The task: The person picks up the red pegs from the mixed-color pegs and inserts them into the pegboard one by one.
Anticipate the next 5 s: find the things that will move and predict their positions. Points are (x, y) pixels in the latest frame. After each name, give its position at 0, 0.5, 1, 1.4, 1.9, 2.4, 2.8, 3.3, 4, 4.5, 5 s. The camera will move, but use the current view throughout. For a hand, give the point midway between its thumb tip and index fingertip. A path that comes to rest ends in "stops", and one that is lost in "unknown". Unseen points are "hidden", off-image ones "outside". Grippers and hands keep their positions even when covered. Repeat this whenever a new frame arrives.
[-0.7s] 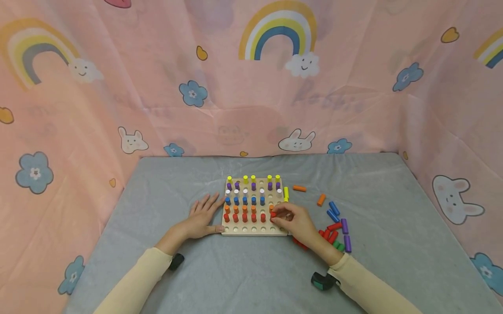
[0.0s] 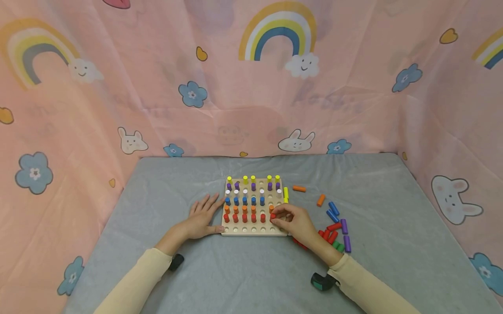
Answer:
red wooden peg: hidden hidden (310, 231) (310, 231) (310, 229) (308, 229) (308, 229) (306, 228) (302, 223) (294, 216) (288, 213)
right hand: (278, 216) (282, 214) (300, 215) (310, 220) (312, 227) (312, 228) (312, 228) (312, 227) (307, 222) (299, 217) (293, 213)

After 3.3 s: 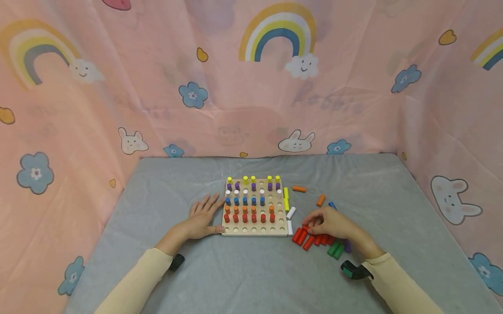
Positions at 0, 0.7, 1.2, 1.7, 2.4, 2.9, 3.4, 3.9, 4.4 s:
red wooden peg: (307, 228) (302, 223) (294, 216) (288, 213) (285, 211) (284, 214) stops
right hand: (312, 227) (307, 223) (299, 217) (293, 214) (289, 212) (288, 214) stops

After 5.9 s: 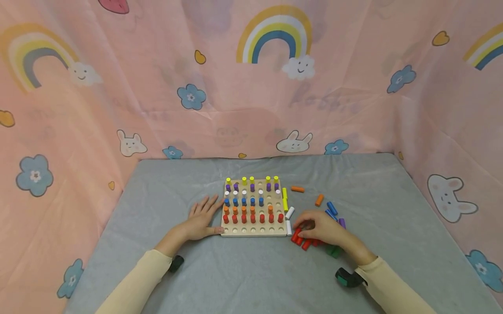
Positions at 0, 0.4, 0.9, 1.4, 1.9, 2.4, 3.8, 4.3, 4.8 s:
red wooden peg: (296, 235) (295, 235) (296, 235) (294, 236) (289, 232) (280, 232) (256, 229) (243, 226) (234, 225)
right hand: (302, 230) (302, 231) (301, 234) (300, 235) (295, 231) (284, 230) (260, 229) (248, 226) (239, 225)

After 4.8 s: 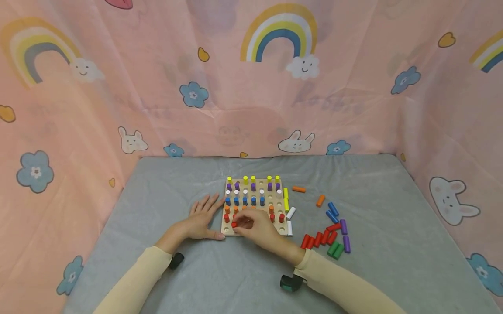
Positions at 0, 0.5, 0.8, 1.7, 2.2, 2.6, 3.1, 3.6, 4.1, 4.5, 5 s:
right hand: (240, 225) (236, 224) (235, 225) (233, 226) (233, 227) (237, 224) (261, 225) (290, 222) (313, 219) (328, 219) (336, 224)

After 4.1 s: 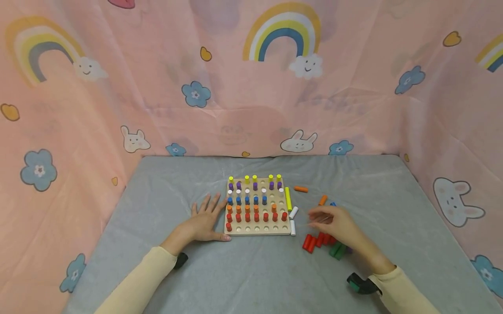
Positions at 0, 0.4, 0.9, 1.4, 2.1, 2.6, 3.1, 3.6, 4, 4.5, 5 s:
red wooden peg: (336, 227) (336, 227) (336, 227) (335, 226) (332, 224) (325, 220) (305, 221) (285, 224) (275, 226) (264, 226) (253, 225)
right hand: (315, 219) (330, 219) (338, 224) (337, 225) (335, 223) (327, 221) (307, 222) (287, 225) (278, 226) (268, 226) (257, 226)

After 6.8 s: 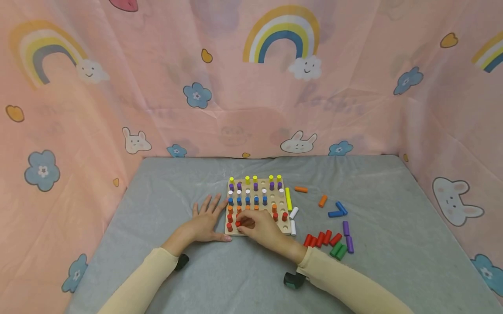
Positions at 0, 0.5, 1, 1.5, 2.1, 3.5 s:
right hand: (244, 224) (244, 226) (244, 227) (246, 227) (270, 225) (311, 238)

